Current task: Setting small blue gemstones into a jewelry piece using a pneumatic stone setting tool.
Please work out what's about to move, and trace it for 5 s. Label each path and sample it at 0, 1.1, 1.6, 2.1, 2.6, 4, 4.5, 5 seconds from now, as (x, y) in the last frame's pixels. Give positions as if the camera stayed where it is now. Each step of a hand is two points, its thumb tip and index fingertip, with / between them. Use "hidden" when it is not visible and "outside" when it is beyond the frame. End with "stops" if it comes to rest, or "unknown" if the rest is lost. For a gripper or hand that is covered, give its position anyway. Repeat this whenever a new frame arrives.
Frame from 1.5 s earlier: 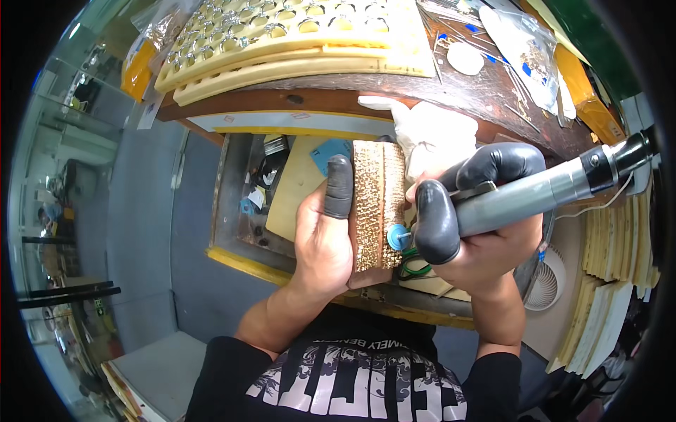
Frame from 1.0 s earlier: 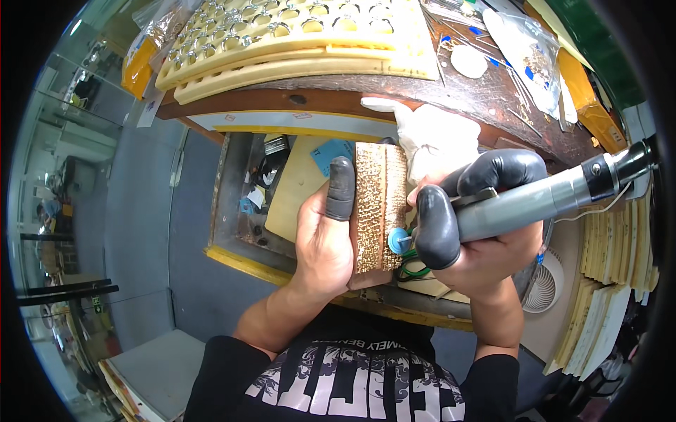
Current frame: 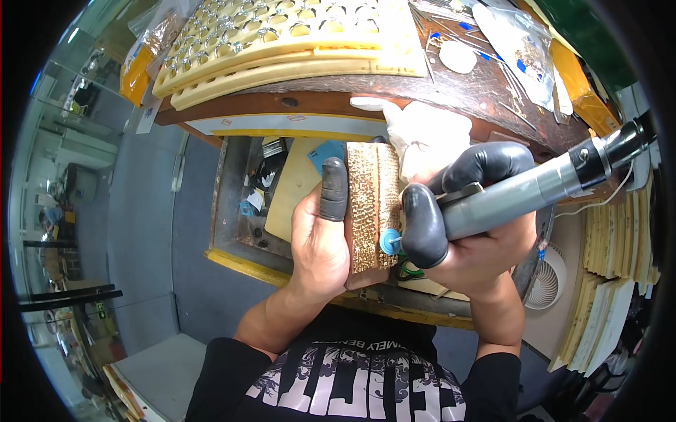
gray rotary handpiece with blue disc: (521, 195) (531, 178) (524, 174) (526, 175) (528, 176) (530, 180) (522, 188) (520, 190)

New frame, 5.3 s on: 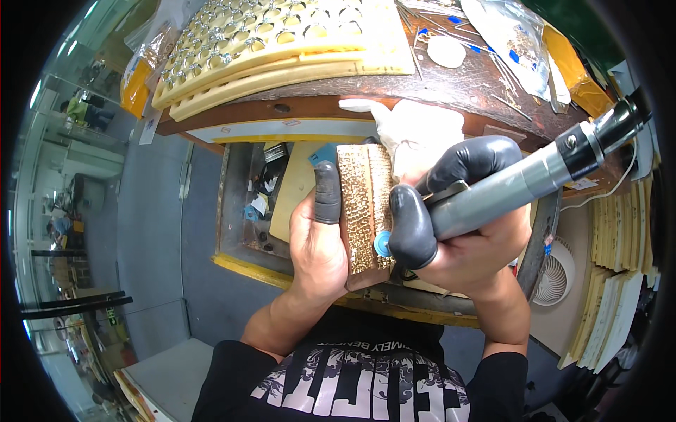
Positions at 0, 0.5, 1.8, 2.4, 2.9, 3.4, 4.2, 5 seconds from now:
gray rotary handpiece with blue disc: (515, 185) (524, 191) (524, 196) (524, 198) (522, 189) (525, 184) (524, 188) (528, 190)
right hand: (394, 199)/(420, 184) (413, 193)/(446, 186) (416, 188)/(435, 176) (418, 188)/(439, 173) (418, 184)/(442, 176) (418, 189)/(444, 169) (413, 190)/(440, 173) (420, 184)/(447, 177)

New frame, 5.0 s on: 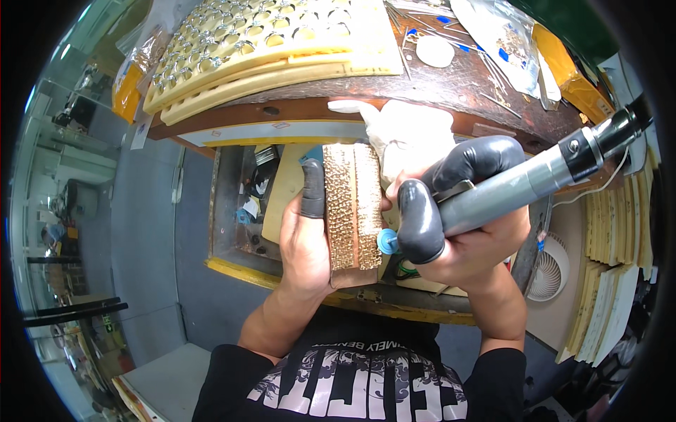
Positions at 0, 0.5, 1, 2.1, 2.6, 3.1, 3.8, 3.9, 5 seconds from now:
gray rotary handpiece with blue disc: (518, 186) (516, 186) (513, 186) (517, 177) (520, 172) (517, 174) (515, 179) (515, 179) (524, 197)
left hand: (300, 180)/(351, 169) (302, 174)/(358, 170) (299, 172)/(364, 177) (298, 180)/(352, 176) (296, 180)/(357, 176) (302, 184)/(354, 173) stops
right hand: (408, 183)/(435, 175) (406, 183)/(432, 176) (406, 181)/(430, 167) (409, 190)/(437, 177) (416, 178)/(443, 167) (407, 177)/(437, 167) (406, 179)/(435, 174) (405, 180)/(434, 175) (428, 207)/(450, 178)

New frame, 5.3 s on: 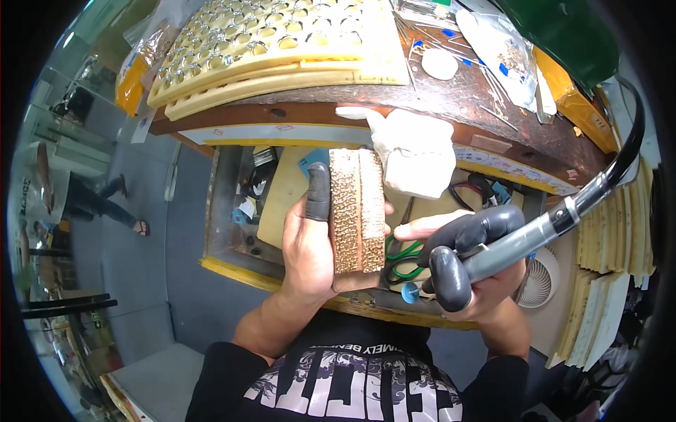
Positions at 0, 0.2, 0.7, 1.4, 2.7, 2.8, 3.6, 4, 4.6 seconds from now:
gray rotary handpiece with blue disc: (511, 249) (506, 249) (504, 261) (503, 269) (511, 207) (509, 206) (516, 210) stops
right hand: (423, 268)/(436, 257) (419, 260)/(438, 255) (425, 265)/(428, 258) (419, 274)/(431, 271) (400, 200)/(426, 199) (399, 199)/(423, 199) (406, 200)/(424, 201) (407, 201)/(429, 198) (402, 205)/(428, 202)

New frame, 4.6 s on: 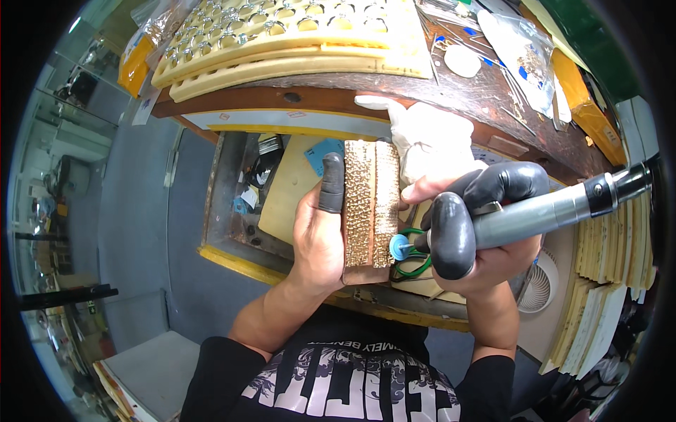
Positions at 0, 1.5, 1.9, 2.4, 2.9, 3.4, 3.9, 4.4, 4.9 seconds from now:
right hand: (417, 203)/(444, 202) (429, 201)/(447, 176) (409, 202)/(437, 209) (430, 204)/(441, 175) (428, 204)/(445, 176) (407, 202)/(435, 198) (407, 201)/(434, 198) (432, 190)/(453, 177) (431, 186)/(451, 180)

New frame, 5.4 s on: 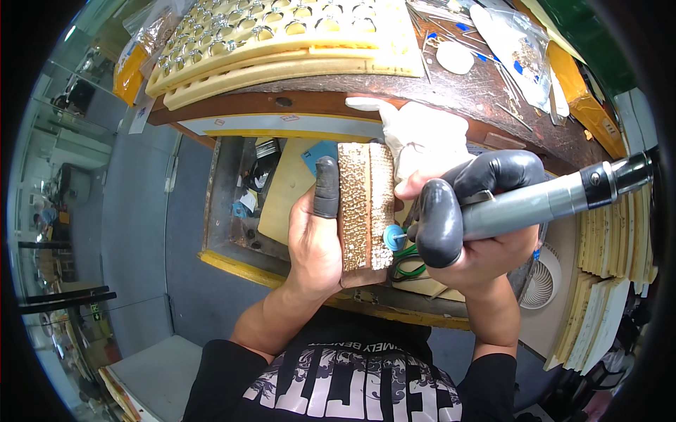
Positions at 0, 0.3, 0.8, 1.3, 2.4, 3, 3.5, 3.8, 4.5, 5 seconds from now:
right hand: (426, 186)/(451, 179) (428, 184)/(447, 179) (427, 196)/(444, 181) (421, 199)/(440, 184) (418, 195)/(438, 183) (421, 190)/(440, 187) (425, 196)/(439, 178) (422, 194)/(439, 183) (423, 192)/(440, 183) (422, 200)/(443, 178)

